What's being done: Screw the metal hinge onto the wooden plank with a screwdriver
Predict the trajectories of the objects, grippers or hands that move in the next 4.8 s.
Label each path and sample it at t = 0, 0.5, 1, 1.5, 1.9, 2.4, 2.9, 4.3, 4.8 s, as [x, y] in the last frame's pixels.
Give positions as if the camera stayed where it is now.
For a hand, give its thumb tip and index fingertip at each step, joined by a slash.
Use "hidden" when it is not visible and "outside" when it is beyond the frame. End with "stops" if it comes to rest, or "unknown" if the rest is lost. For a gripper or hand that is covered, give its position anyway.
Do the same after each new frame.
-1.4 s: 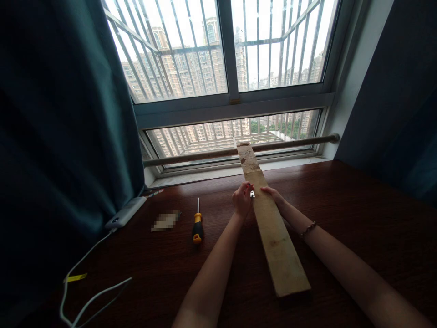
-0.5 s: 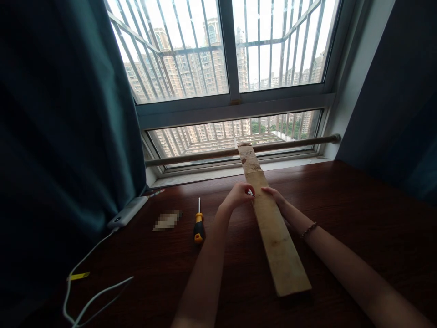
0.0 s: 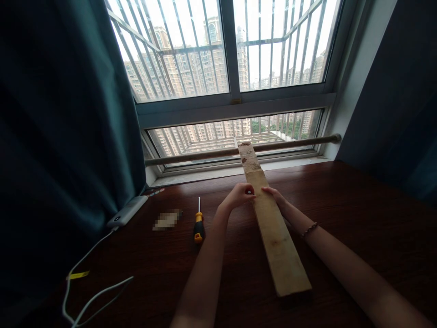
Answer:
metal hinge: [249, 192] [249, 192] [250, 193] [250, 190] [250, 186] [239, 206] hidden [243, 212] [243, 206]
left hand: [256, 197]/[254, 197] [256, 198]/[254, 197] [256, 198]/[254, 196] [257, 196]/[254, 195] [253, 181]/[250, 182] [240, 201]/[240, 200] [243, 213]/[241, 212] [239, 211]/[239, 219] [243, 211]/[239, 205]
right hand: [262, 189]/[256, 196] [262, 189]/[255, 196] [262, 189]/[255, 196] [261, 189]/[256, 194] [264, 181]/[259, 185] [236, 213]/[236, 201] [240, 218]/[236, 213] [247, 210]/[243, 213] [246, 208]/[245, 212]

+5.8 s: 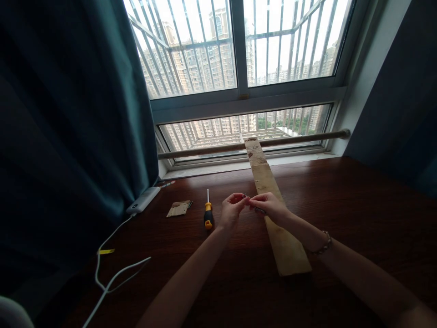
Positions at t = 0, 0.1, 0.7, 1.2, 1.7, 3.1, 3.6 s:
metal hinge: [259, 210] [260, 210] [259, 211] [257, 215] [255, 218] [254, 200] [257, 198]
small dark screws: [245, 196] [245, 196] [245, 194] hidden hidden [193, 204] [193, 204]
left hand: [249, 199]/[244, 197] [249, 199]/[245, 197] [247, 195]/[247, 193] [193, 200]/[191, 199] [193, 203]/[192, 202] [258, 204]/[257, 207] [255, 205]/[259, 199]
right hand: [249, 201]/[250, 209] [249, 201]/[250, 208] [248, 202]/[247, 206] [245, 208]/[242, 212] [244, 210]/[241, 214] [256, 204]/[254, 191] [257, 200]/[257, 190]

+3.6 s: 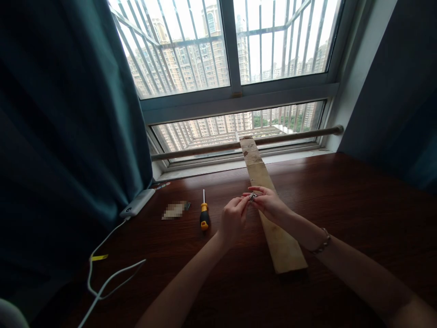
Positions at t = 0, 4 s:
metal hinge: [252, 197] [170, 216]
right hand: [251, 199]/[251, 189] [260, 180]/[251, 185]

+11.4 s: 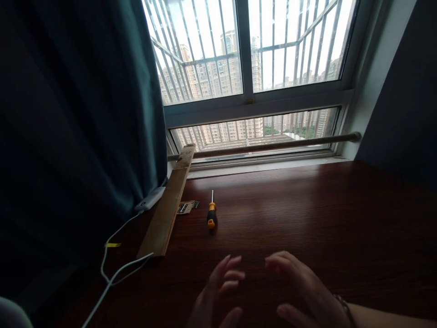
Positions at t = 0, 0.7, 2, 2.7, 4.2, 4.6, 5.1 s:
right hand: [281, 313]/[268, 268] [277, 251]/[265, 221] [272, 249]/[263, 236] stops

